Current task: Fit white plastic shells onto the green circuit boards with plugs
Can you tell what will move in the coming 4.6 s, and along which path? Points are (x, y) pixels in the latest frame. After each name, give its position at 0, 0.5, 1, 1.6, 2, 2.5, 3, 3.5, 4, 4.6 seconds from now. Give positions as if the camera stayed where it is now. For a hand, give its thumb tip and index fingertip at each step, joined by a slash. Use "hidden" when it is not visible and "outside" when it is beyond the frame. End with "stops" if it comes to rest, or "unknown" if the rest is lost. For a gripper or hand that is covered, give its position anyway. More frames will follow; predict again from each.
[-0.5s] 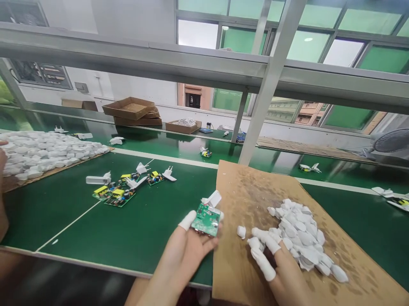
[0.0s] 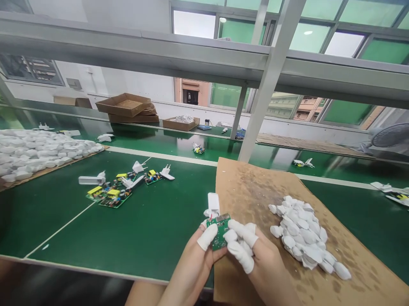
green circuit board with white plug: (219, 230) (220, 236) (228, 242) (230, 245) (232, 247) (233, 250) (233, 251) (233, 252) (222, 243) (238, 249)
small white plastic piece: (231, 235) (227, 237) (227, 240) (228, 245) (231, 249) (232, 248) (233, 252) (232, 250) (221, 241) (236, 246)
left hand: (216, 224)/(220, 215) (217, 226)/(220, 216) (234, 234)/(229, 223) (238, 242)/(237, 232) (241, 247)/(239, 228) (238, 244)/(238, 224) (251, 272)/(242, 230) (239, 255)/(239, 231) (242, 250)/(225, 216) (219, 243)/(224, 220)
right hand: (235, 242)/(228, 227) (232, 241)/(227, 234) (255, 247)/(250, 235) (234, 252)/(232, 227) (232, 240)/(228, 227) (230, 243)/(225, 234) (239, 240)/(229, 226) (242, 243)/(229, 230) (258, 246)/(254, 230) (270, 255)/(263, 243)

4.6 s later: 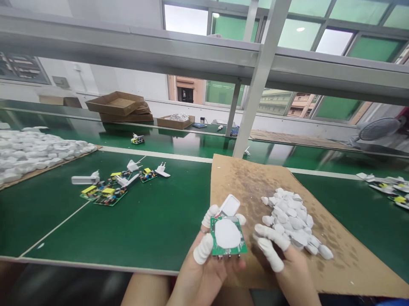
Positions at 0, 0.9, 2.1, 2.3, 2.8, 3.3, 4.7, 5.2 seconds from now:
green circuit board with white plug: (228, 235) (229, 227) (216, 233) (217, 235) (214, 228) (217, 235) hidden hidden
small white plastic piece: (258, 238) hidden (232, 223) (225, 225) (214, 219) hidden hidden hidden
left hand: (211, 231)/(216, 211) (233, 234)/(229, 216) (236, 243)/(227, 221) (234, 243)/(220, 213) (223, 230)/(215, 210) (217, 224)/(222, 213) (194, 253)/(191, 248) (186, 214)/(192, 206)
right hand: (260, 242)/(255, 232) (236, 236)/(229, 220) (236, 229)/(230, 217) (232, 230)/(222, 220) (234, 244)/(243, 213) (225, 255)/(233, 224) (216, 265)/(213, 218) (194, 242)/(188, 199)

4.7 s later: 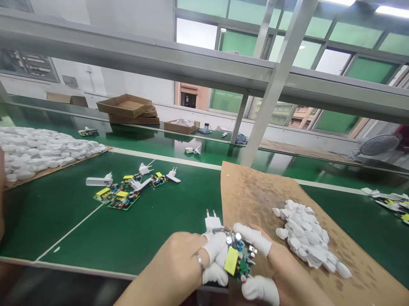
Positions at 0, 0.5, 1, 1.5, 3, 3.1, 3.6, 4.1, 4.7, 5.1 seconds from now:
green circuit board with white plug: (124, 200) (124, 200) (124, 200) (141, 218) (239, 241) (239, 243) (241, 243) (242, 245) (240, 248) (244, 248)
left hand: (221, 262)/(216, 257) (209, 222)/(212, 214) (122, 209)/(121, 201) (138, 227)/(142, 222) (247, 237)/(238, 221) (245, 236)/(240, 225) (250, 241)/(240, 223) (240, 233)/(236, 222) (253, 255)/(236, 224) (241, 233)/(237, 218)
right hand: (243, 277)/(234, 227) (219, 251)/(217, 207) (214, 161)/(218, 158) (243, 229)/(240, 222) (236, 256)/(234, 220) (235, 256)/(234, 221) (244, 241)/(236, 227) (241, 246)/(234, 228) (245, 238)/(237, 230) (239, 242)/(235, 231)

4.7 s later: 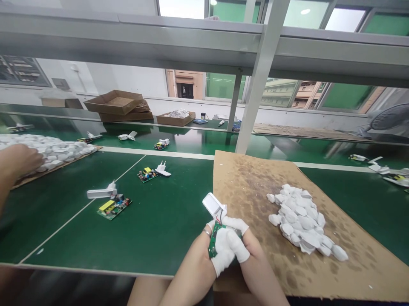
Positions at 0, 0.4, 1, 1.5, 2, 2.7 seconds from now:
green circuit board with white plug: (224, 241) (226, 242) (209, 225) (213, 218) (217, 227) (217, 235)
small white plastic piece: (224, 241) (226, 241) (213, 220) hidden hidden hidden
left hand: (237, 247)/(224, 215) (222, 227)/(224, 210) (203, 227)/(202, 199) (211, 217)/(213, 202) (227, 229)/(220, 213) (225, 235)/(224, 222)
right hand: (228, 231)/(221, 222) (221, 235)/(220, 223) (327, 224)/(307, 210) (288, 198)/(278, 194) (273, 193)/(273, 196) (264, 211)/(256, 212)

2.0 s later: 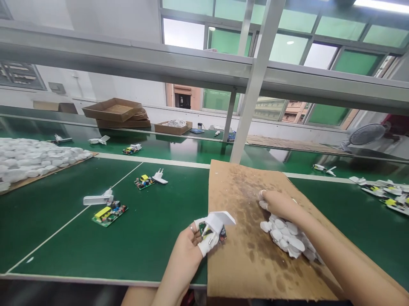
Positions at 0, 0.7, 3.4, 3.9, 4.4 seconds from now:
left hand: (222, 233)/(216, 218) (220, 240)/(220, 228) unknown
right hand: (265, 201)/(265, 204) (256, 217)/(249, 219) unknown

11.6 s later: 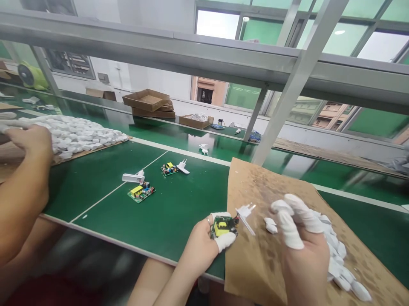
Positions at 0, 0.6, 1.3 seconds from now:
green circuit board with white plug: (224, 227) (223, 234) (237, 242)
small white plastic piece: (280, 207) (226, 223) (225, 227)
left hand: (235, 238)/(229, 218) (235, 240)/(228, 208) (228, 231)/(232, 214)
right hand: (269, 213)/(274, 199) (233, 229)/(226, 221) (233, 258)/(242, 226)

